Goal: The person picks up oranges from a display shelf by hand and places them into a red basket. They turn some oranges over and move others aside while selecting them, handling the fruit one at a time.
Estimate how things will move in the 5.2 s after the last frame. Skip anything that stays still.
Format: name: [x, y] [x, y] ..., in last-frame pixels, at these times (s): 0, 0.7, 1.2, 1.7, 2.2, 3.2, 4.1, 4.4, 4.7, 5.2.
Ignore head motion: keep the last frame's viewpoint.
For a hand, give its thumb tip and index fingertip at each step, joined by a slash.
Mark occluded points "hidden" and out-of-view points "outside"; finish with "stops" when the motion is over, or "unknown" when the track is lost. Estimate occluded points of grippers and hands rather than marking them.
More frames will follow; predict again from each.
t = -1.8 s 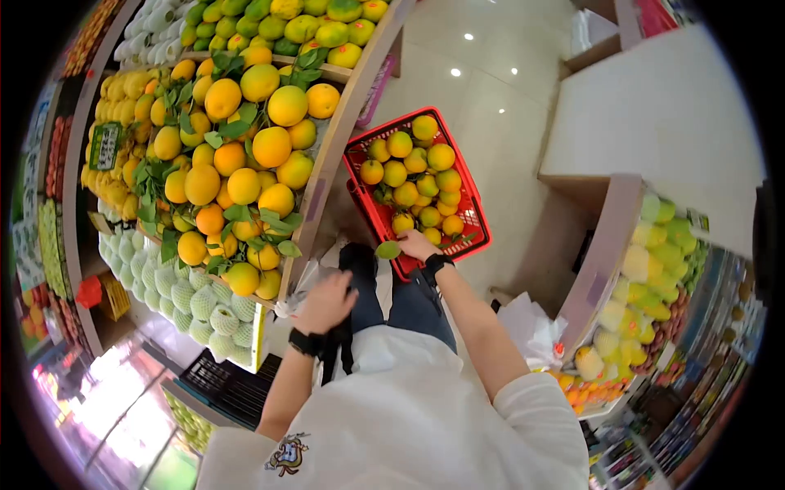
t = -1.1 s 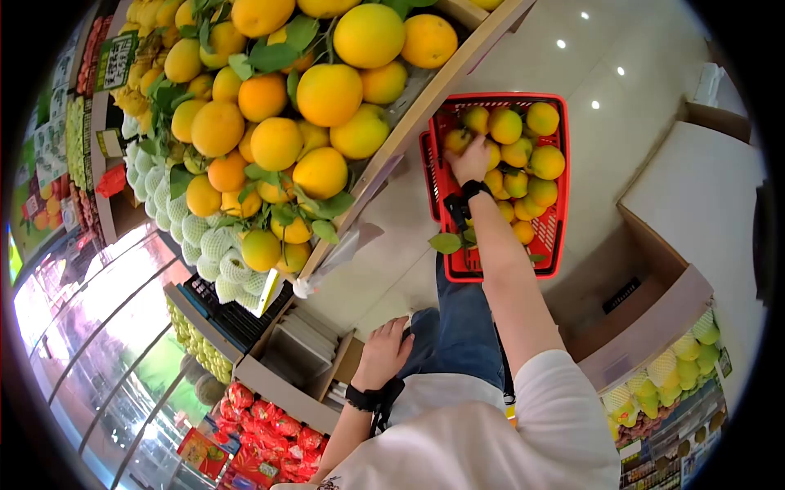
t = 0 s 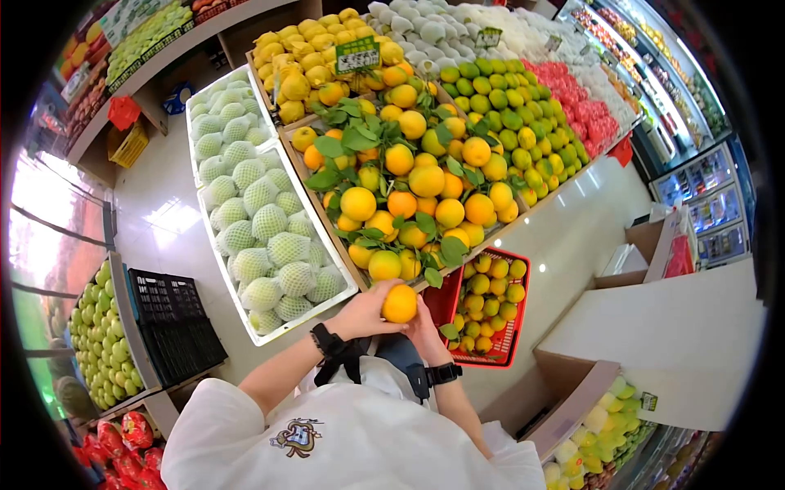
orange: [400, 304] [366, 155] [450, 156] [425, 164] stops
orange: hidden hidden hidden hidden hidden [497, 262] [448, 263] [351, 197] [303, 134] [353, 124]
left hand: [404, 328]/[398, 281] [375, 173]/[360, 133] [454, 167]/[452, 139] [428, 272]/[432, 250] [375, 317]/[375, 302] [459, 282]/[453, 270] [466, 273]/[458, 239] [368, 202]/[348, 185] [315, 141]/[297, 125] [359, 132]/[352, 112]
right hand: [420, 297]/[397, 294] [370, 302]/[369, 296] [443, 309]/[446, 305] [428, 313]/[431, 309] [415, 338]/[414, 337] [491, 266]/[506, 257] [454, 249]/[435, 250] [407, 249]/[395, 247] [388, 273]/[391, 265] [389, 285]/[396, 278]

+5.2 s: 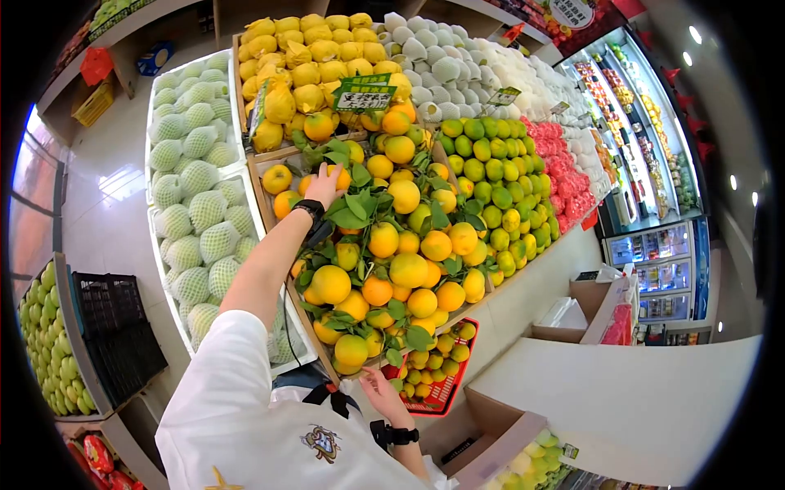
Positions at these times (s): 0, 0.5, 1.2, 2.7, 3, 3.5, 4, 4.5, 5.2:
orange: hidden hidden hidden [399, 352] [331, 359] [354, 185] [372, 170] stops
left hand: [344, 191]/[340, 163] [314, 262]/[316, 243] [422, 384]/[425, 371] [395, 380]/[405, 332] [332, 373]/[339, 331] [366, 188]/[350, 165] [378, 176]/[372, 153] [356, 267]/[362, 246] [414, 389]/[416, 375]
right hand: [360, 381]/[365, 370] [382, 391]/[387, 382] [417, 376]/[418, 375] [394, 370]/[411, 332] [332, 382]/[340, 333] [360, 373]/[380, 349] [364, 391]/[377, 373] [402, 408]/[402, 404] [415, 385]/[410, 384]

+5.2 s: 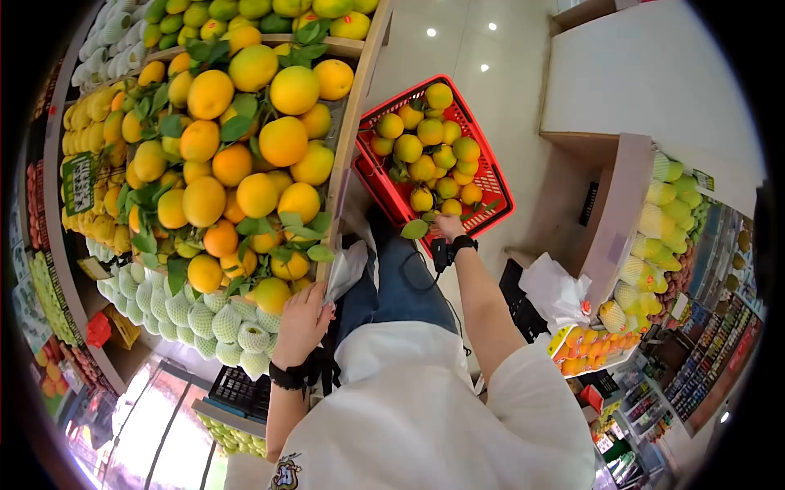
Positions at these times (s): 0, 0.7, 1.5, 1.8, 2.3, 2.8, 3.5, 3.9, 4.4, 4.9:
orange: hidden [407, 147] [320, 277] [232, 358] [118, 330] [116, 243] [134, 226] stops
left hand: [329, 306]/[323, 284] [356, 285]/[348, 271] [321, 347]/[275, 298] [251, 380]/[205, 345] [116, 331]/[108, 322] [116, 235]/[109, 245] [160, 303]/[153, 292] [238, 336]/[232, 319] [346, 314]/[348, 296] [347, 276]/[345, 262]
right hand: [433, 214]/[431, 214] [396, 138]/[420, 145] [329, 310]/[315, 260] [259, 375]/[214, 343] [241, 372]/[216, 345] [249, 343]/[235, 311] [307, 294]/[313, 272] [309, 303]/[308, 282] [434, 183]/[443, 176] [461, 141]/[465, 145]

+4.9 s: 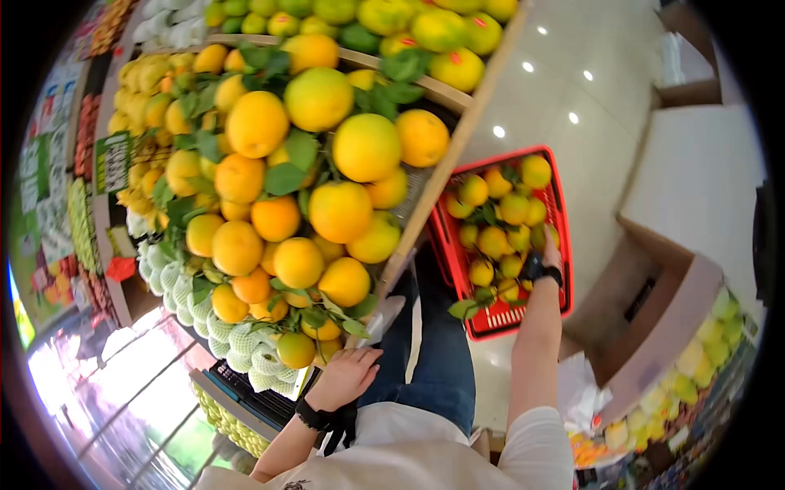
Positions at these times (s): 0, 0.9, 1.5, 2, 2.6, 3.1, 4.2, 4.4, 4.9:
orange: [543, 236] [179, 159] [180, 141] stops
orange: hidden hidden hidden hidden [496, 271] [516, 222] [312, 363] [151, 297] [178, 111]
left hand: [376, 369]/[379, 353] [315, 405]/[318, 392] [262, 395]/[261, 383] [272, 393]/[270, 382] [343, 390]/[346, 373] [391, 383]/[396, 367] [299, 400]/[296, 385] [279, 392]/[274, 378] [259, 387]/[255, 375]
right hand: [543, 225]/[544, 227] [173, 208]/[165, 129] [175, 158]/[171, 133] [144, 250]/[132, 219] [449, 330]/[448, 332] [505, 224]/[528, 214] [446, 271]/[409, 243] [192, 234]/[244, 157] [207, 108]/[181, 85]

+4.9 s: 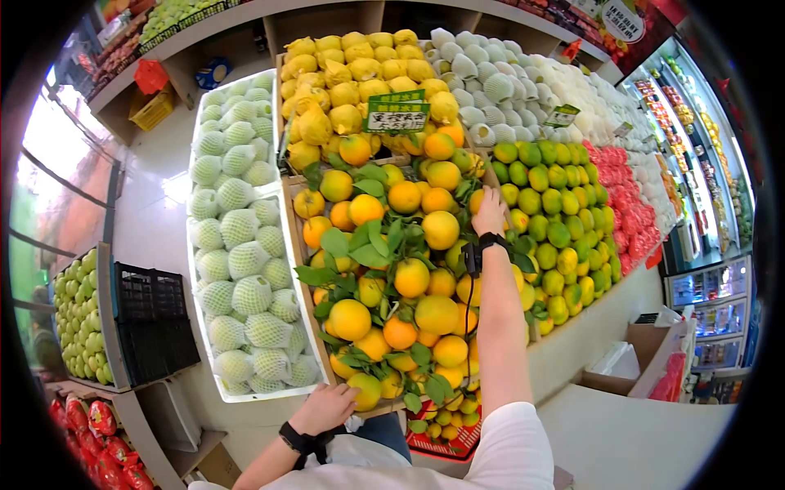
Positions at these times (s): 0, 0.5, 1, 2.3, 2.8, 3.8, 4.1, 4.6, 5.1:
orange: hidden hidden hidden [493, 391] [481, 336] [428, 165] [418, 168] [444, 175] [444, 175]
left hand: [354, 405]/[355, 394] [380, 402]/[375, 398] [408, 420]/[409, 412] [407, 419]/[412, 409] [379, 426]/[374, 419] [362, 406]/[370, 409] [365, 405]/[372, 406] [363, 407]/[368, 410] [359, 403]/[365, 408]
right hand: [477, 217]/[487, 187] [513, 283]/[525, 264] [452, 432]/[449, 428] [504, 393]/[500, 388] [524, 360]/[513, 340] [412, 170]/[445, 153] [406, 174]/[434, 157] [416, 218]/[427, 198] [494, 422]/[501, 416]

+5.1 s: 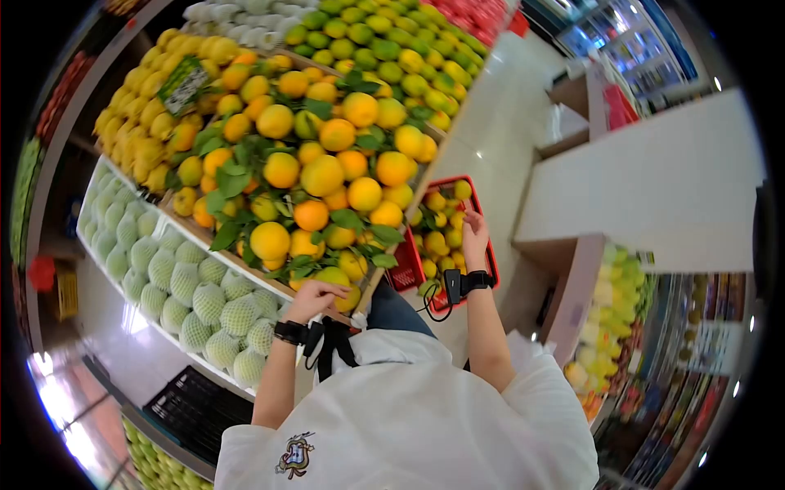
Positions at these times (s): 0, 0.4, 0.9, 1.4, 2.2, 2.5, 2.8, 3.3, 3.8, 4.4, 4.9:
orange: hidden [412, 213] [412, 213] [416, 183] [425, 92] [330, 51] [289, 62] [320, 59] hidden hidden hidden
left hand: [332, 296]/[342, 297] [347, 285]/[352, 290] [337, 285]/[346, 289] [335, 284]/[345, 290] [337, 278]/[344, 283] [337, 276]/[344, 282] [335, 274]/[343, 278] [336, 276]/[343, 283] [333, 281]/[342, 288] [329, 279]/[338, 284] [333, 272]/[343, 278]
right hand: [464, 223]/[465, 213] [428, 290]/[425, 291] [414, 230]/[417, 232] [413, 211]/[411, 225] [435, 85]/[428, 78] [319, 46]/[334, 43] [284, 68]/[294, 50] [343, 48]/[335, 47] [484, 250]/[477, 249] [466, 185]/[461, 196] [458, 194]/[463, 198]

